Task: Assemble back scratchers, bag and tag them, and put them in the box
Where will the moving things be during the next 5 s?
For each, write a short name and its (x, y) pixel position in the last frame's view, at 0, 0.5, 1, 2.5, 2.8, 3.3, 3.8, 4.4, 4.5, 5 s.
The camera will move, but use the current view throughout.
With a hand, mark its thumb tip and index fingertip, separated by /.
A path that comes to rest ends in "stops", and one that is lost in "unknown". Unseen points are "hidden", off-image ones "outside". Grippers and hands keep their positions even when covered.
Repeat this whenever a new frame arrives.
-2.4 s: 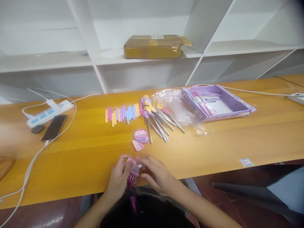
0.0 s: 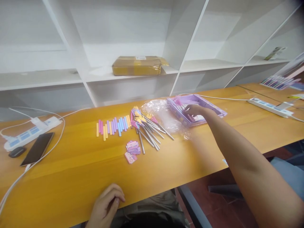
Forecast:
yellow handle grip: (97, 130) (97, 130) (97, 130) (86, 140) (90, 158) (120, 163) (120, 169) (122, 177) (122, 177) (120, 172)
telescopic metal rod with yellow claw: hidden hidden hidden (157, 120) (165, 138) (162, 155) (159, 157) (155, 160) (155, 160) (158, 159)

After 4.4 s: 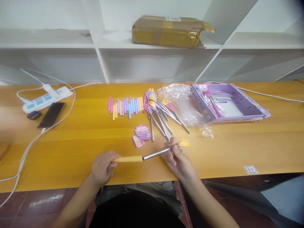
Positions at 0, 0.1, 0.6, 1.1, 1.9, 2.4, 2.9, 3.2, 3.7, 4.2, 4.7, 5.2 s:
yellow handle grip: (128, 159) (129, 159) (127, 154) (127, 153) (125, 153) (124, 152) (126, 156) (131, 159) (133, 158) (130, 157) (128, 152) (130, 167)
telescopic metal rod with yellow claw: (167, 149) (167, 150) (170, 148) (169, 147) (170, 152) (167, 153) (167, 153) (171, 155) (167, 154) (158, 157) (151, 149) (153, 165)
left hand: (115, 163)/(121, 156) (114, 163)/(120, 156) (115, 158)/(119, 153) (115, 158)/(120, 153) (117, 154)/(120, 153) (114, 154)/(119, 154) (119, 159)/(121, 156) (125, 161)/(128, 158) (124, 162)/(127, 158) (120, 161)/(125, 156) (118, 155)/(123, 153) (119, 169)/(124, 168)
right hand: (173, 144)/(171, 148) (172, 144)/(170, 148) (174, 146)/(172, 148) (173, 146)/(171, 148) (173, 150)/(171, 152) (168, 152)/(169, 154) (189, 140)/(190, 143) (192, 142)/(197, 146) (183, 141)/(187, 147) (172, 146)/(169, 152) (162, 150)/(158, 142) (165, 161)/(158, 163)

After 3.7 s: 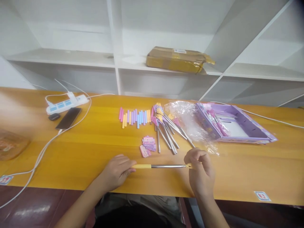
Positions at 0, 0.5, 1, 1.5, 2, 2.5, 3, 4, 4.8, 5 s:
yellow handle grip: (140, 167) (138, 165) (135, 160) (138, 174) (140, 176) (141, 170) (140, 171) (93, 152) stops
telescopic metal rod with yellow claw: (174, 166) (166, 168) (159, 159) (161, 176) (160, 179) (158, 173) (149, 172) (157, 154) (156, 158) (156, 158)
left hand: (133, 169)/(136, 165) (131, 166)/(134, 163) (129, 161)/(132, 160) (129, 174)/(133, 174) (132, 175)/(136, 175) (135, 170)/(136, 169) (137, 170)/(138, 170) (90, 154)/(94, 150) (84, 158)/(96, 152) (82, 158)/(92, 153)
right hand: (191, 155)/(195, 161) (180, 158)/(176, 164) (170, 162)/(166, 153) (172, 174)/(165, 175) (169, 179)/(163, 179) (165, 172)/(160, 172) (158, 173)/(155, 171) (227, 158)/(221, 157) (225, 165)/(222, 162) (229, 165)/(224, 160)

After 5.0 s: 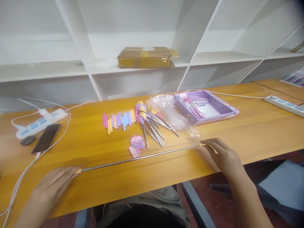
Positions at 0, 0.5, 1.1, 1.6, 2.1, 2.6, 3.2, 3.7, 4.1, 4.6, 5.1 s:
yellow handle grip: (78, 172) (128, 164) (128, 162) (130, 165) (130, 167) (104, 160) (76, 162) (75, 167) (75, 165) (111, 158) (126, 160)
telescopic metal rod with yellow claw: (144, 157) (138, 162) (137, 161) (139, 162) (139, 165) (137, 154) (149, 150) (149, 154) (150, 152) (147, 151) (138, 157)
left hand: (65, 180)/(75, 172) (129, 166)/(132, 163) (125, 163)/(126, 163) (128, 167)/(130, 163) (125, 167)/(129, 164) (94, 163)/(102, 160) (72, 166)/(75, 162) (70, 170)/(74, 168) (71, 170)/(74, 165) (104, 162)/(107, 161) (122, 162)/(124, 160)
right hand: (207, 145)/(202, 142) (149, 160)/(141, 158) (150, 158)/(143, 158) (150, 158)/(146, 159) (151, 162)/(144, 163) (174, 149)/(165, 148) (204, 141)/(199, 138) (206, 144)/(201, 142) (210, 142)/(202, 140) (180, 148)/(174, 146) (149, 157)/(142, 155)

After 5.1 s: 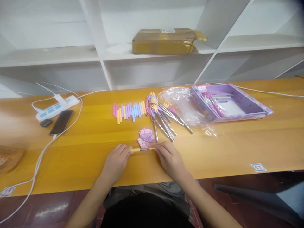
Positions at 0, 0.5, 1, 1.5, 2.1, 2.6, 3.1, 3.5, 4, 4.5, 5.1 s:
yellow handle grip: (134, 150) (135, 151) (136, 151) (136, 151) (92, 145) (94, 142) (98, 143) (95, 144) (92, 145) (115, 148) (129, 152)
telescopic metal rod with yellow claw: (147, 149) (147, 150) (148, 150) (148, 151) (158, 140) (160, 138) (161, 140) (158, 141) (156, 142) (163, 143) (154, 147)
left hand: (131, 151)/(132, 150) (131, 153)/(133, 150) (128, 152)/(134, 150) (127, 151)/(131, 150) (85, 147)/(89, 143) (86, 146)/(92, 139) (90, 146)/(96, 141) (86, 148)/(93, 143) (86, 149)/(92, 145) (111, 150)/(115, 147) (125, 154)/(131, 150)
right hand: (159, 150)/(151, 147) (157, 149)/(152, 146) (158, 149)/(151, 147) (158, 149)/(156, 150) (219, 135)/(216, 134) (223, 136)/(221, 134) (221, 138)/(222, 137) (223, 137)/(222, 138) (223, 136)/(222, 138) (208, 138)/(205, 139) (180, 142)/(176, 145)

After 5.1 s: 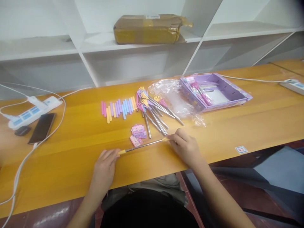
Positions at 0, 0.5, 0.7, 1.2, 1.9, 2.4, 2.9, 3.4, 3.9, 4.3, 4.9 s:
yellow handle grip: (122, 153) (120, 153) (119, 154) (122, 157) (122, 158) (122, 155) (120, 153) (113, 120) (116, 122) (118, 125) (118, 127)
telescopic metal rod with yellow claw: (146, 144) (143, 146) (143, 147) (136, 154) (132, 155) (133, 153) (133, 147) (120, 112) (120, 113) (124, 117) (126, 119)
left hand: (117, 155)/(123, 150) (114, 156)/(121, 152) (113, 157)/(121, 152) (117, 159)/(123, 155) (119, 159)/(123, 156) (120, 158)/(122, 155) (120, 157)/(120, 153) (118, 121)/(115, 123) (116, 122)/(118, 126) (116, 124)/(118, 132) (118, 128)/(119, 134)
right hand: (171, 136)/(168, 140) (168, 139)/(164, 142) (169, 140)/(164, 142) (152, 152)/(149, 156) (144, 152)/(143, 157) (144, 150)/(144, 158) (147, 145)/(143, 136) (176, 96)/(181, 90) (179, 99)/(184, 97) (180, 104)/(181, 100) (175, 105)/(179, 99)

